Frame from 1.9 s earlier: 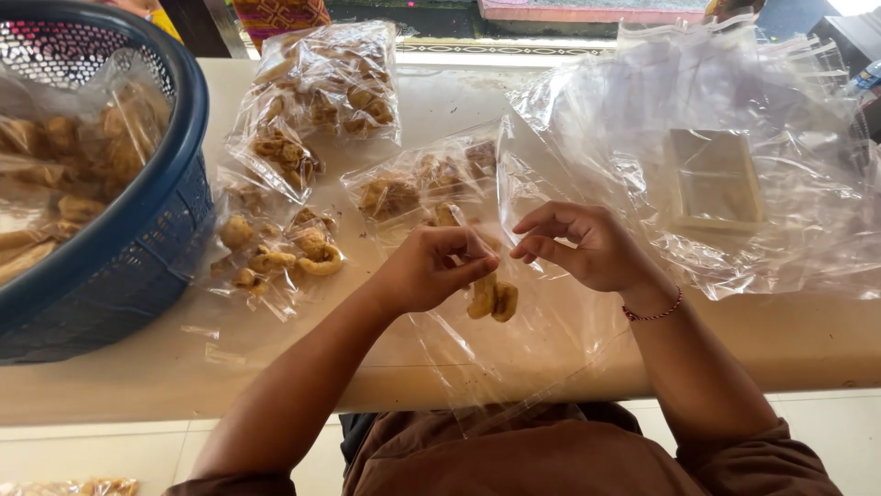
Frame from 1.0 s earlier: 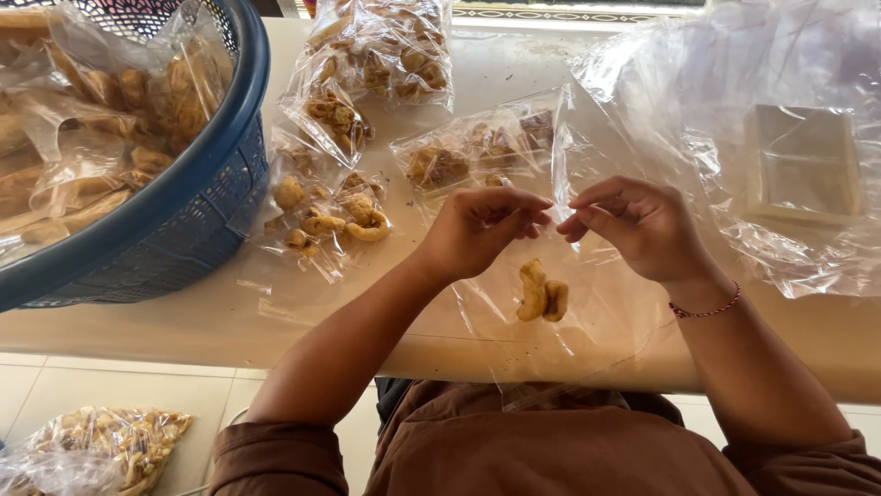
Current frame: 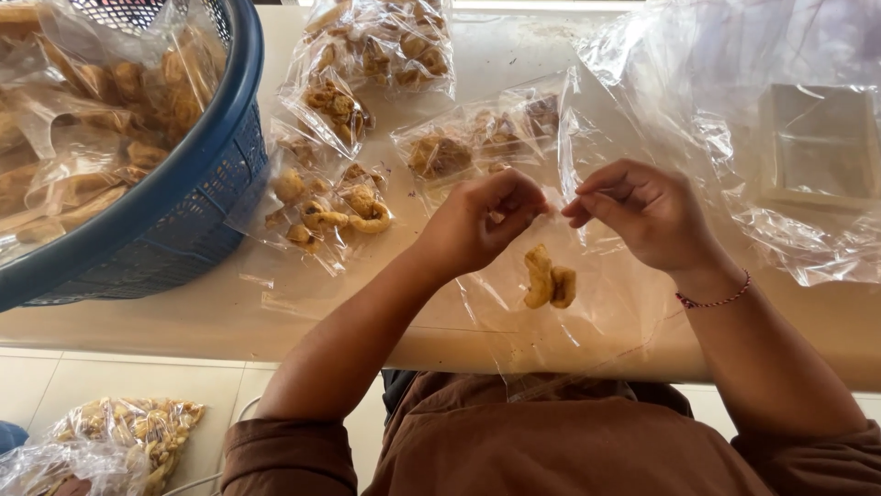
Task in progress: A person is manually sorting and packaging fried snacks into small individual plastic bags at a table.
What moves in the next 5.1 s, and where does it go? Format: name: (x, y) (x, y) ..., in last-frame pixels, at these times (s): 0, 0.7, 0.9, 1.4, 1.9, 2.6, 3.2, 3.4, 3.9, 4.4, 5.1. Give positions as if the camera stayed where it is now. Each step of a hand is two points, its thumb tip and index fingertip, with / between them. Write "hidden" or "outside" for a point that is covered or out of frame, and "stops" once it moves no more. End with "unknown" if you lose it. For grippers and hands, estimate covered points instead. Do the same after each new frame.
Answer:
small clear packet of thick curled fried snacks: (549, 267) (536, 252) (539, 249) (551, 258) (553, 251) (542, 245) (538, 240) (536, 237) (547, 242) (546, 241) (557, 248)
left hand: (538, 210)/(541, 201) (531, 199)/(540, 185) (531, 193)/(538, 191) (531, 207)/(535, 201) (536, 212)/(544, 198) (532, 206)/(544, 198) (532, 207)/(537, 195) (530, 204)/(540, 188) (535, 208)/(537, 198) (538, 211)/(542, 193) (542, 222)/(546, 212)
right hand: (583, 203)/(578, 192) (584, 208)/(583, 183) (588, 196)/(589, 188) (583, 205)/(583, 197) (586, 210)/(584, 199) (581, 204)/(583, 198) (581, 209)/(580, 197) (578, 208)/(578, 189) (585, 201)/(585, 194) (575, 216)/(578, 205) (568, 217)/(571, 205)

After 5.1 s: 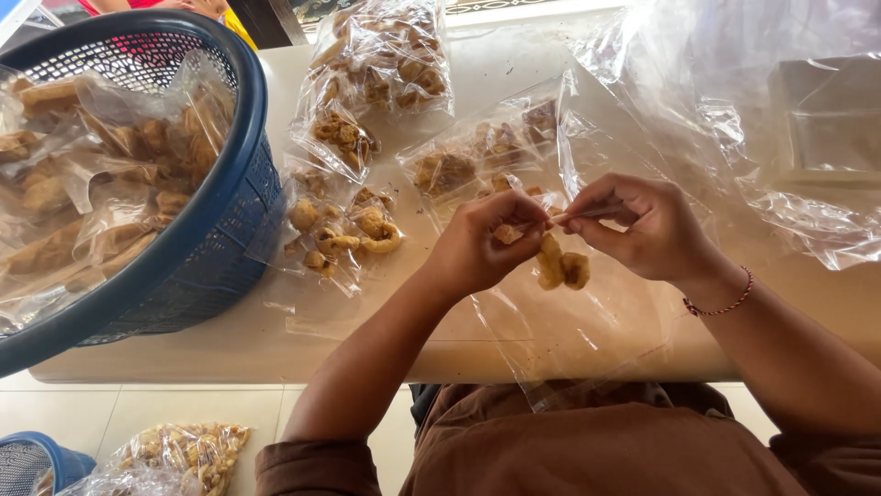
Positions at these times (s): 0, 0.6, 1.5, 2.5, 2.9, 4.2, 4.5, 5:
small clear packet of thick curled fried snacks: (562, 256) (567, 262) (562, 267) (567, 246) (567, 237) (723, 293) (687, 339) (633, 254)
large clear plastic bag holding snack packets: (527, 238) (527, 238) (527, 238) (527, 238) (527, 238) (527, 238) (538, 230) (556, 227)
left hand: (545, 232)/(547, 221) (546, 245)/(546, 231) (546, 239)/(548, 229) (533, 226)/(513, 217) (539, 218)/(523, 209) (595, 301)/(595, 297) (594, 281)/(596, 272) (591, 284)/(600, 267)
right hand: (571, 224)/(572, 212) (570, 227)/(572, 231) (563, 232)/(558, 228) (578, 233)/(554, 211) (571, 236)/(543, 203) (785, 262)/(703, 229) (697, 321)/(644, 289) (600, 255)/(571, 237)

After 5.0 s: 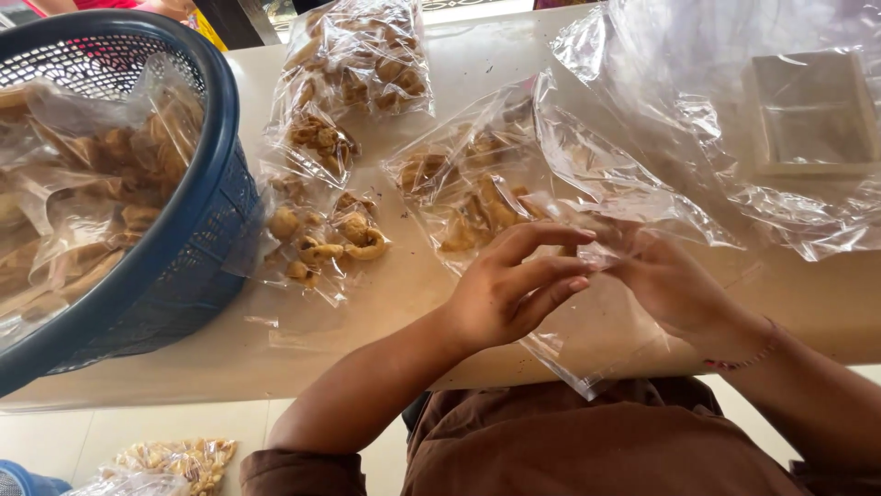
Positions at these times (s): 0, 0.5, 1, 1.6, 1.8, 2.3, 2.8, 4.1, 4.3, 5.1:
small clear packet of thick curled fried snacks: (619, 251) (521, 208) (533, 184) (550, 181) (535, 186) (534, 216) stops
small clear packet of thin fried snack pieces: (321, 141) (321, 141) (321, 141) (321, 141) (321, 141) (321, 141) (321, 141) (482, 188) (471, 196) (543, 260)
large clear plastic bag holding snack packets: (544, 227) (539, 227) (543, 211) (550, 213) (547, 211) (548, 213) (548, 223) (528, 265) stops
left hand: (582, 285)/(590, 266) (527, 233)/(495, 179) (528, 242)/(496, 178) (522, 245)/(500, 181) (506, 218)/(475, 163) (498, 237)/(474, 167) (492, 204)/(469, 161) (442, 182)/(453, 143) (453, 175)/(445, 167) (520, 253)/(522, 181)
right hand: (587, 253)/(557, 235) (545, 210)/(545, 195) (543, 200)/(552, 180) (540, 215)/(535, 168) (526, 237)/(513, 189) (527, 253)/(500, 215) (556, 317)/(531, 278) (604, 238)/(598, 227) (602, 208)/(587, 183) (567, 215)/(551, 202)

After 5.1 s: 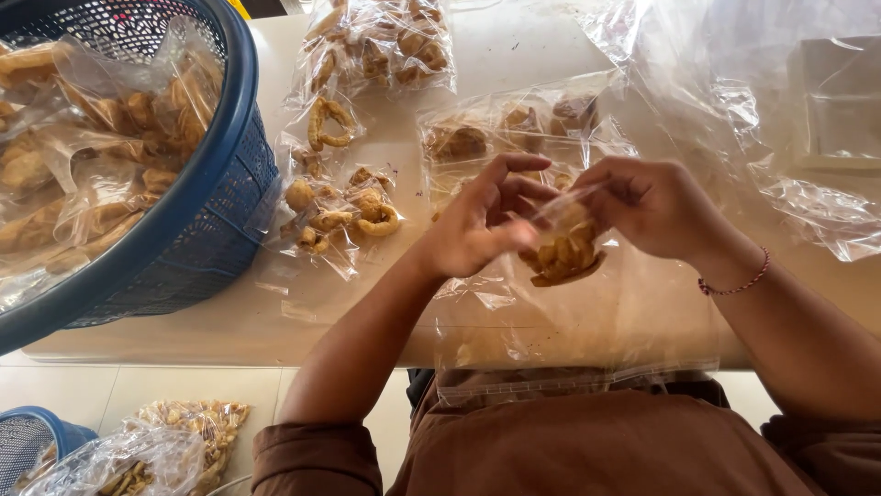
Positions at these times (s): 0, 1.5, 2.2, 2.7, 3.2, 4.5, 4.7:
small clear packet of thin fried snack pieces: (564, 245) (553, 257) (553, 249) (555, 260) (555, 255) (564, 247) (562, 244)
left hand: (541, 235)/(548, 161) (538, 202)/(544, 190) (522, 193)/(544, 187) (532, 202)/(550, 195) (540, 210)/(545, 196) (534, 199)/(537, 189) (534, 203)/(542, 196)
right hand: (593, 199)/(577, 186) (591, 195)/(584, 189) (606, 194)/(621, 184) (592, 211)/(586, 186) (587, 219)/(588, 201) (598, 184)/(594, 180) (598, 186)/(594, 183)

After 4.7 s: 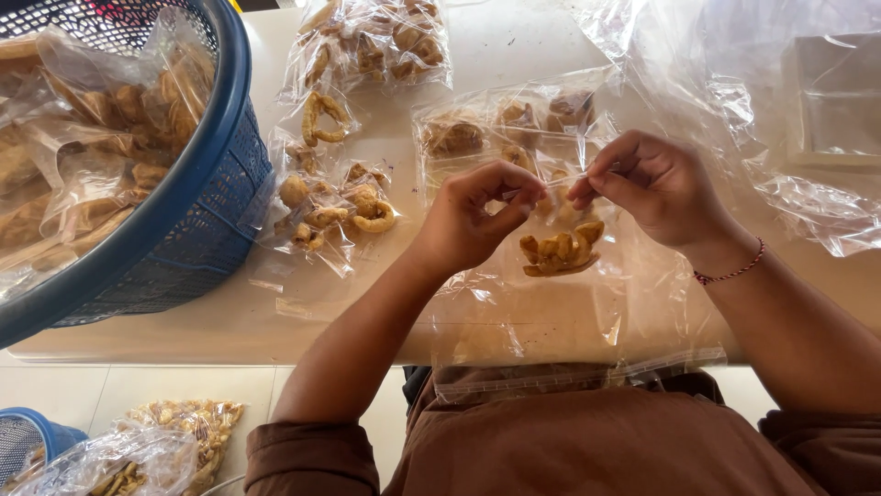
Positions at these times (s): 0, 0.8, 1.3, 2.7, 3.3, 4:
right hand: (596, 180)/(592, 178) (595, 181)/(593, 175) (590, 187)/(585, 181) (586, 200)/(591, 190) stops

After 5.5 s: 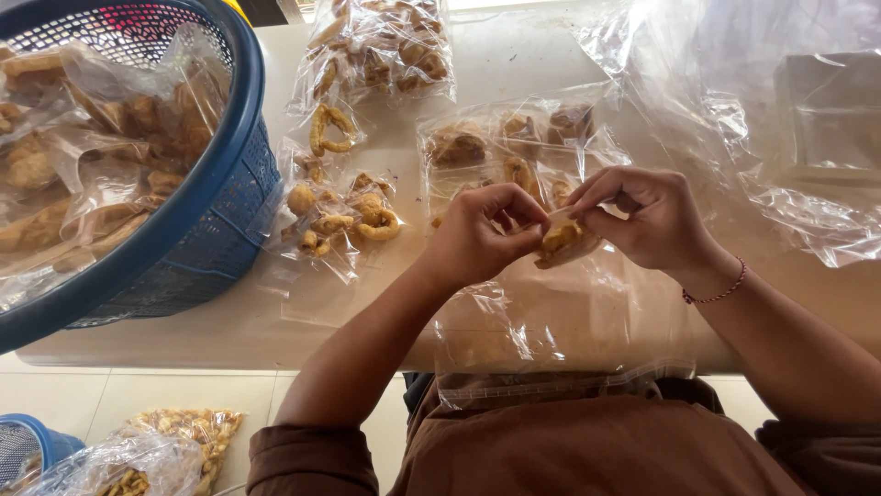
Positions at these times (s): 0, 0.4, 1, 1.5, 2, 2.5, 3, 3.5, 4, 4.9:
small clear packet of thin fried snack pieces: (566, 237) (563, 236) (567, 240) (559, 226) (576, 233) (652, 167) (879, 120) (698, 339) (608, 249) (528, 236)
large clear plastic bag holding snack packets: (541, 249) (541, 249) (541, 249) (541, 249) (541, 249) (544, 233) (533, 214) (538, 205) (540, 204) (551, 208)
left hand: (541, 230)/(543, 222) (534, 226)/(541, 217) (546, 232)/(545, 222) (529, 211)/(531, 199) (548, 221)/(538, 186) (546, 248)/(554, 186) (586, 339)/(580, 266) (575, 275)/(568, 276) (584, 294)/(574, 296) (521, 212)/(524, 188)
right hand: (574, 214)/(576, 211) (578, 218)/(578, 202) (574, 210)/(578, 209) (585, 214)/(573, 197) (582, 204)/(572, 190) (686, 133)/(681, 116) outside (717, 310)/(685, 289) (595, 242)/(594, 224) (518, 200)/(519, 193)

